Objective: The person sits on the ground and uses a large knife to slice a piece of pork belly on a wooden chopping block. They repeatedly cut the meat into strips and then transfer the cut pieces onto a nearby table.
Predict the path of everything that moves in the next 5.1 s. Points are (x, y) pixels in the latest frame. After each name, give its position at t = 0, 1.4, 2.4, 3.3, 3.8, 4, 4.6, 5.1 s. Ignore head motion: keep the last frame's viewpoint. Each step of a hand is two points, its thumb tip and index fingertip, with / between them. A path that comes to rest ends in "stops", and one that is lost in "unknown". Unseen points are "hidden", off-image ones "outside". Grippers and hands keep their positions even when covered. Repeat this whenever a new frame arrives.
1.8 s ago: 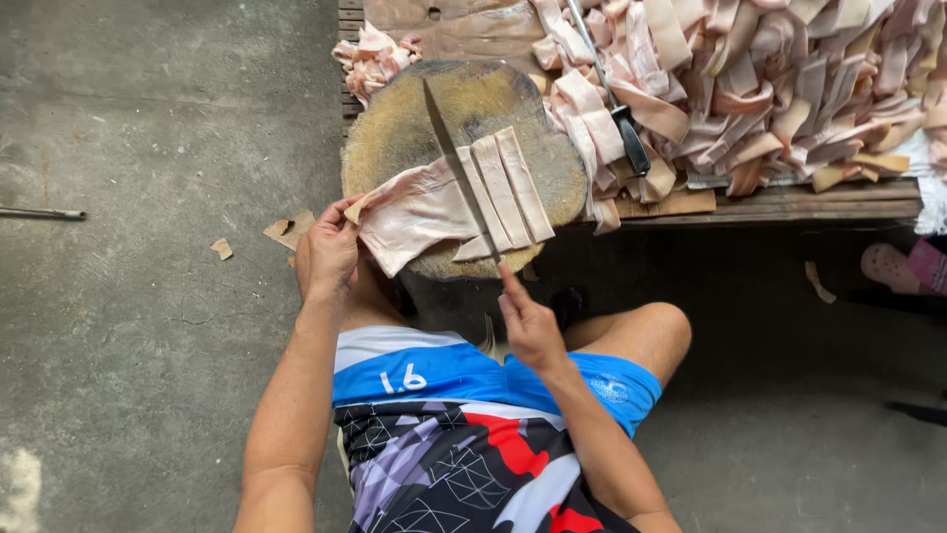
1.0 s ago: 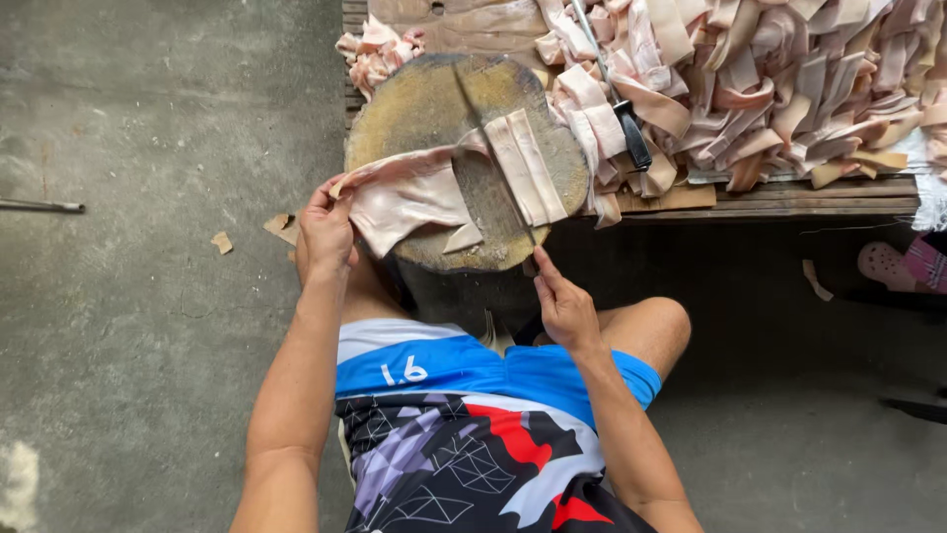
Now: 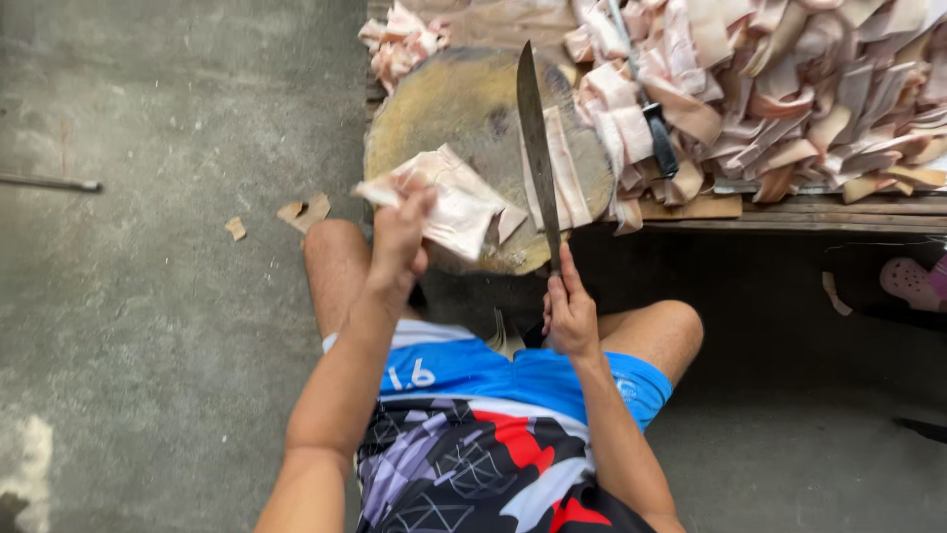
large machete-like knife: (545, 188) (513, 201) (520, 232) (509, 218) (494, 203) (525, 182) (498, 188) (555, 186)
flat slab of pork belly: (442, 201) (403, 194) (424, 121) stops
small triangular pork scrap: (511, 222) (511, 222) (484, 197) (503, 227) (495, 230) (493, 227) (489, 227) (494, 220)
left hand: (428, 197)/(421, 184) (389, 193)/(378, 169) (458, 230)/(453, 203) (469, 240)/(466, 226) (470, 240)/(463, 238) (469, 239)/(462, 238) (467, 239)/(460, 237) (505, 225)/(495, 207)
right hand: (551, 286)/(564, 249) (524, 311)/(536, 274) (527, 301)/(521, 282) (523, 329)/(540, 290) (518, 330)/(528, 291) (532, 345)/(550, 310) (526, 339)/(532, 304) (556, 325)/(573, 287)

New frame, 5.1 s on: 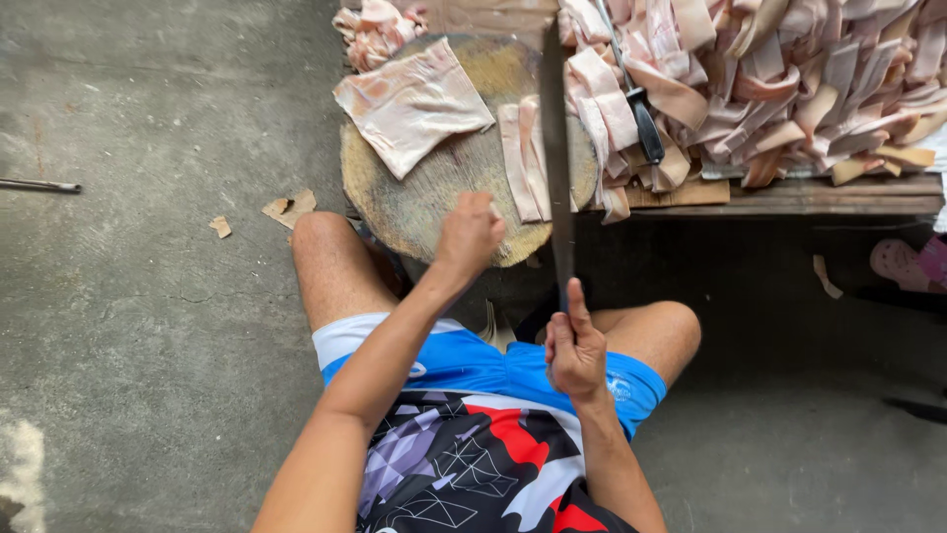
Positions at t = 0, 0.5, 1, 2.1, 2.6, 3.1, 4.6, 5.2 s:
large machete-like knife: (559, 178) (538, 225) (532, 240) (704, 162) (529, 155) (504, 199) (481, 201) (487, 192)
flat slab of pork belly: (413, 105) (413, 105) (467, 140) (459, 210) (458, 201) (455, 208) (458, 220) (463, 212)
small triangular pork scrap: (496, 216) (591, 151) (591, 151) (591, 151) (591, 151) (591, 151) hidden hidden
left hand: (507, 217)/(497, 198) (405, 116)/(359, 101) (448, 120)/(443, 100) (414, 194)/(415, 180) (422, 185)/(424, 175) (426, 180)/(429, 170) (426, 219)/(427, 218) (430, 212)/(430, 211)
right hand: (557, 320)/(575, 282) (548, 320)/(560, 283) (550, 318)/(561, 281) (590, 326)/(587, 321) (552, 291)/(562, 246) (537, 308)/(540, 273) (507, 307)/(512, 268) (513, 304)/(514, 269)

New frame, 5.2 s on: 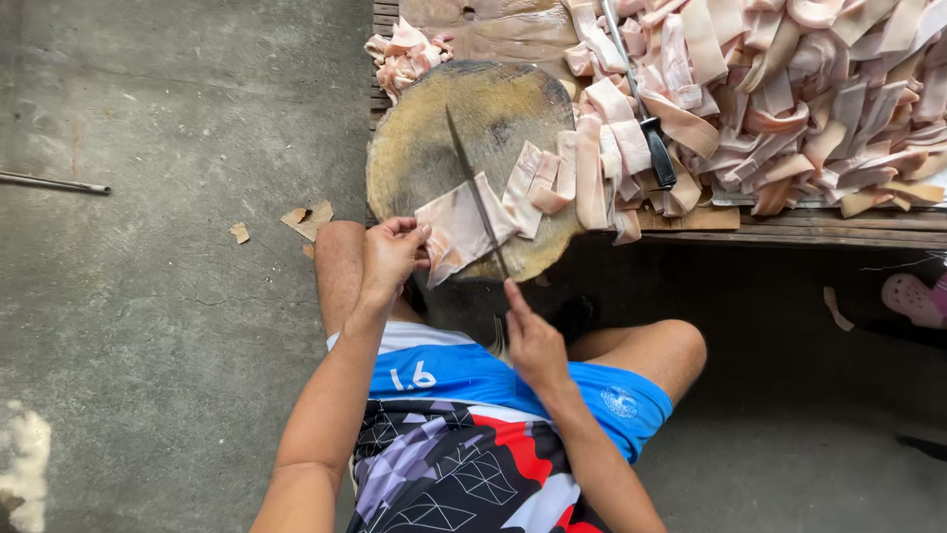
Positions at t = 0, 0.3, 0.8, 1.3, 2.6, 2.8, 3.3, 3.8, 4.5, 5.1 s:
large machete-like knife: (481, 207) (535, 167) (483, 196) (464, 215) (690, 214) (679, 216) (641, 213) (698, 207) (531, 183) (555, 179)
bunch of cut pork strips: (556, 178) (556, 178) (556, 178) (556, 178) (582, 169) (539, 184) (538, 183) hidden hidden hidden
left hand: (426, 228)/(427, 228) (441, 223)/(441, 221) (433, 216)/(435, 216) (414, 228)/(417, 231) (509, 233)/(577, 211) (461, 253)/(537, 228) (505, 232)/(515, 217) (657, 112)/(655, 86) (500, 294)/(481, 252) (525, 255)/(491, 205)
right hand: (509, 315)/(509, 280) (548, 311)/(562, 268) (517, 307)/(521, 268) (497, 324)/(498, 290) (650, 311)/(678, 284) (644, 314)/(671, 285) (620, 313)/(644, 280) (655, 298)/(685, 271) (529, 265)/(553, 222) (543, 262)/(575, 221)

